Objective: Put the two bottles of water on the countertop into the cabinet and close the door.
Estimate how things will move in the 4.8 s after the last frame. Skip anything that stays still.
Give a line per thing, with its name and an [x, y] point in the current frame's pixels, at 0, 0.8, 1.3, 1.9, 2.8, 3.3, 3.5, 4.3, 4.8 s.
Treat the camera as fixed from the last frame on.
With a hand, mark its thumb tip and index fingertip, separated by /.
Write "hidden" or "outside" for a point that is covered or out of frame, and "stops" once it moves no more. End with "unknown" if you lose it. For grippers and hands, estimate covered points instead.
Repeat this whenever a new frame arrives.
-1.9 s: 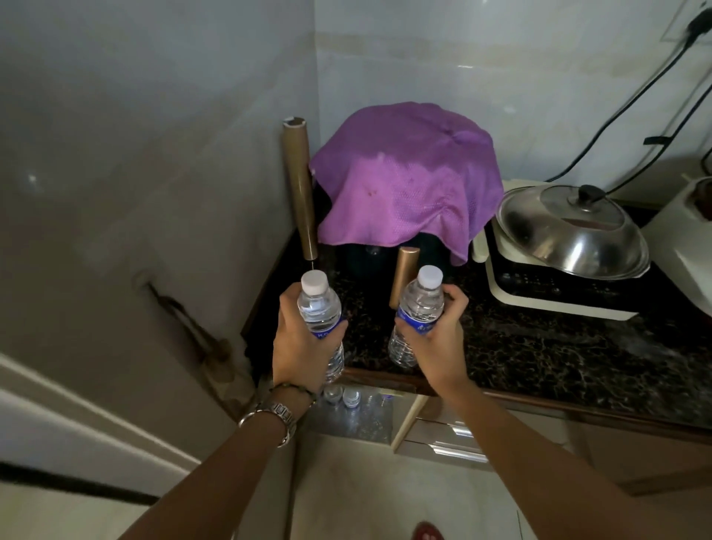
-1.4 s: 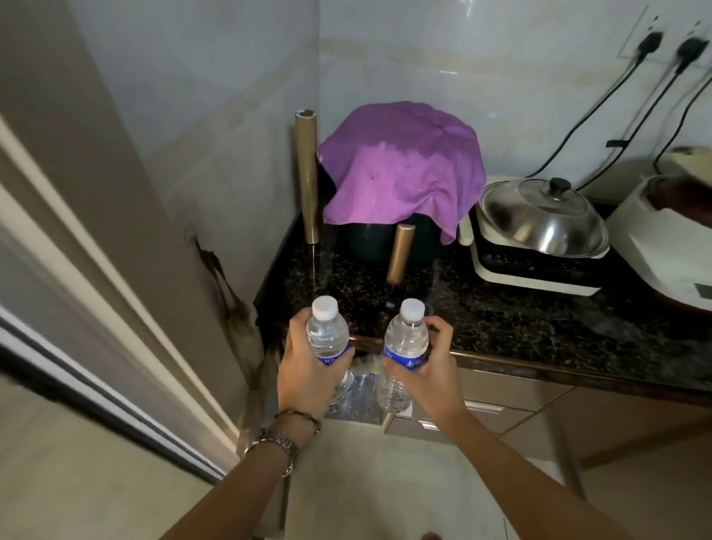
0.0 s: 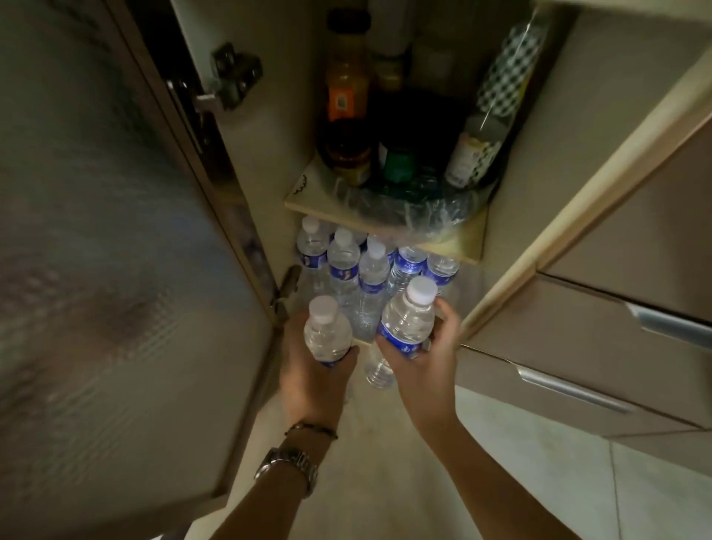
clear water bottle with blue label: [329, 343] [341, 305] [339, 295] [354, 298] [354, 300] [387, 305] [405, 308] [414, 309] [422, 306]
clear water bottle with blue label: [402, 331] [396, 351] [389, 328] [411, 309] stops
left hand: [358, 346]/[319, 315] [362, 316]/[338, 289] [362, 308]/[332, 278] [377, 308]/[353, 282] [379, 313]/[355, 286] [405, 321]/[388, 290] [421, 326]/[407, 288] [419, 327]/[413, 285] [425, 321]/[422, 286]
right hand: [375, 338]/[424, 295] [384, 313]/[418, 289] [380, 300]/[415, 274] [385, 315]/[413, 294] [394, 316]/[425, 292] [378, 354]/[402, 336] [384, 348]/[403, 341] [395, 337]/[408, 342] [403, 337]/[409, 336]

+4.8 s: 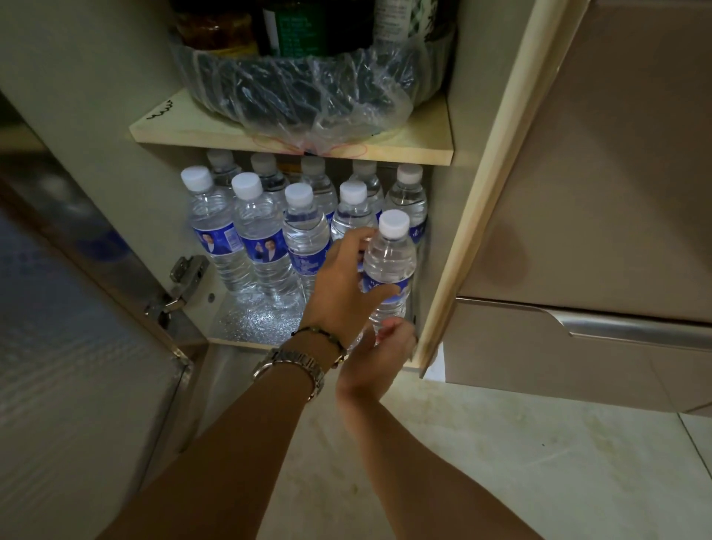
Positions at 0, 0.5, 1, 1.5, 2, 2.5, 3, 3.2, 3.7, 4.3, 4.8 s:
clear water bottle with blue label: [388, 273] [396, 268] [405, 262] stops
left hand: [395, 288]/[379, 235] [395, 275]/[397, 208] [405, 258]/[407, 202] [400, 252]/[409, 197] [401, 251]/[408, 194] [358, 284]/[363, 244] [253, 367]/[260, 350] [252, 370]/[255, 351] [267, 358]/[256, 358] [128, 372]/[119, 353] unknown
right hand: [373, 330]/[380, 325] [375, 329]/[382, 318] [366, 309]/[392, 298] [362, 303]/[393, 292] [361, 305]/[389, 292] [352, 330]/[366, 312] [350, 365]/[346, 346] [338, 348]/[333, 328] [330, 334]/[327, 314] [318, 311]/[322, 270] unknown

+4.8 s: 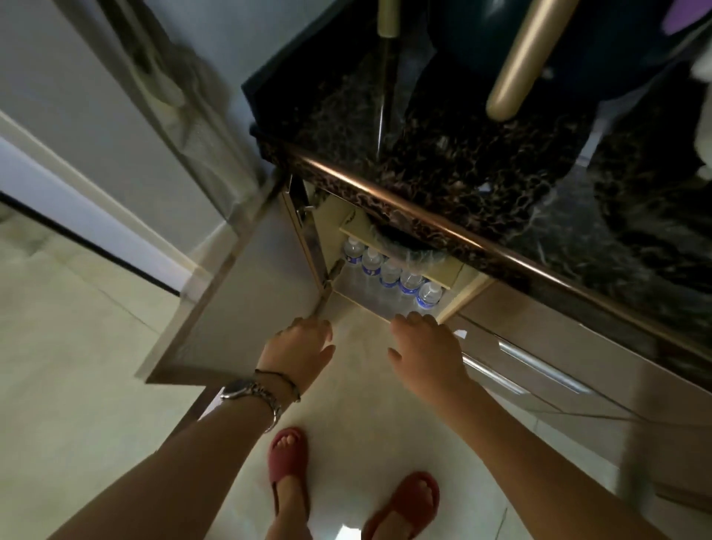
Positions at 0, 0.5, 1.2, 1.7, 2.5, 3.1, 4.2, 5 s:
glossy beige cabinet door: [247, 301] [247, 301] [247, 301] [243, 301] [337, 284] [339, 287] [379, 282] [371, 261]
left hand: [334, 334]/[331, 328] [266, 352]/[264, 338] [135, 356]/[132, 335] [158, 356]/[161, 357] [385, 377]/[375, 360] [317, 333]/[330, 310] [363, 307]/[391, 259] [387, 298]/[413, 236]
right hand: [386, 352]/[395, 330] [323, 349]/[329, 325] [168, 330]/[200, 291] [160, 320]/[193, 271] [360, 333]/[362, 286] [385, 338]/[377, 315] [396, 348]/[414, 305] [431, 311]/[437, 266]

